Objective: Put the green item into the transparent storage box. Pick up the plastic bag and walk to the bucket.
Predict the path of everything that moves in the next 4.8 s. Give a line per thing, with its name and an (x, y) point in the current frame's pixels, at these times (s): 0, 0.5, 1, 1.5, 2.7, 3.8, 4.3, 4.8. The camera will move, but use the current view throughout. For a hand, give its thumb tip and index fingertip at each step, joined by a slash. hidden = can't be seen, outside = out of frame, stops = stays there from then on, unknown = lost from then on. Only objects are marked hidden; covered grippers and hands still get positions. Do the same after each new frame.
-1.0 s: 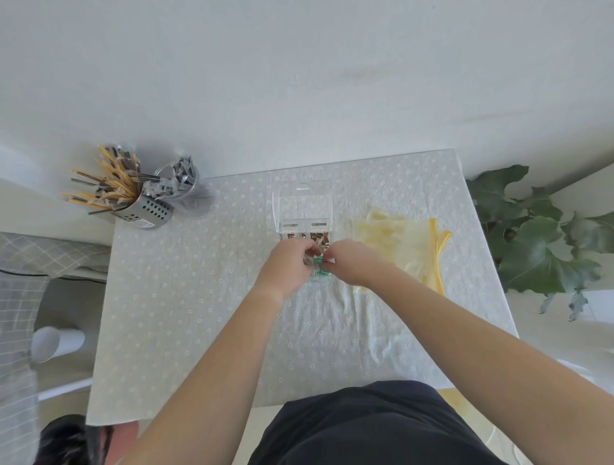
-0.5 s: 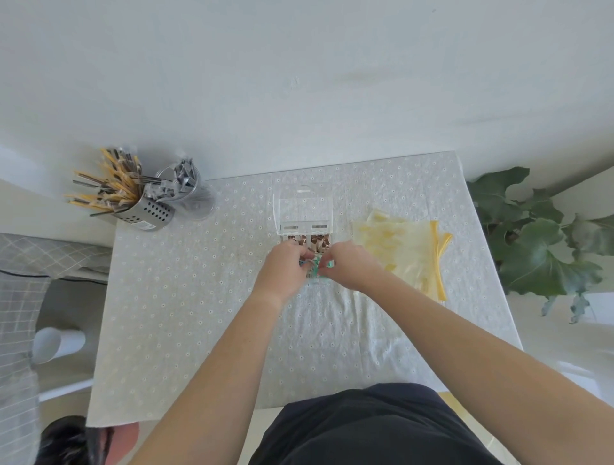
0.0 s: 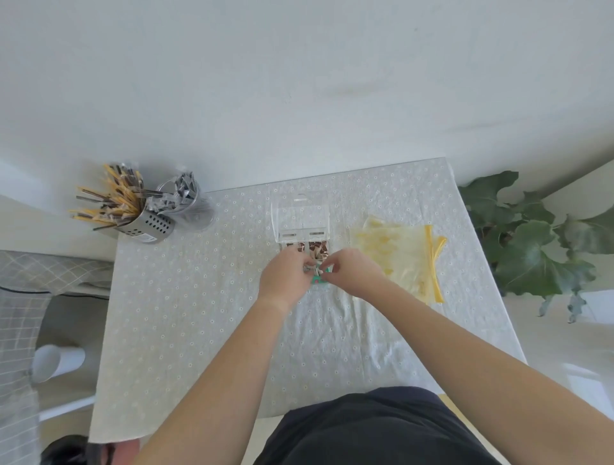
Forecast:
yellow-patterned plastic zip bags: (399, 257) (399, 257) (400, 260) (395, 262) (450, 380) outside outside (472, 436)
left hand: (309, 267)/(316, 262) (355, 275)/(362, 258) (396, 277)/(396, 252) (390, 285)/(393, 261) (428, 347)/(396, 345) outside (487, 456)/(487, 443) (453, 413)/(454, 404)
right hand: (322, 272)/(320, 269) (417, 275)/(415, 266) (433, 263)/(448, 266) (422, 270)/(421, 272) (497, 418)/(493, 408) outside outside outside

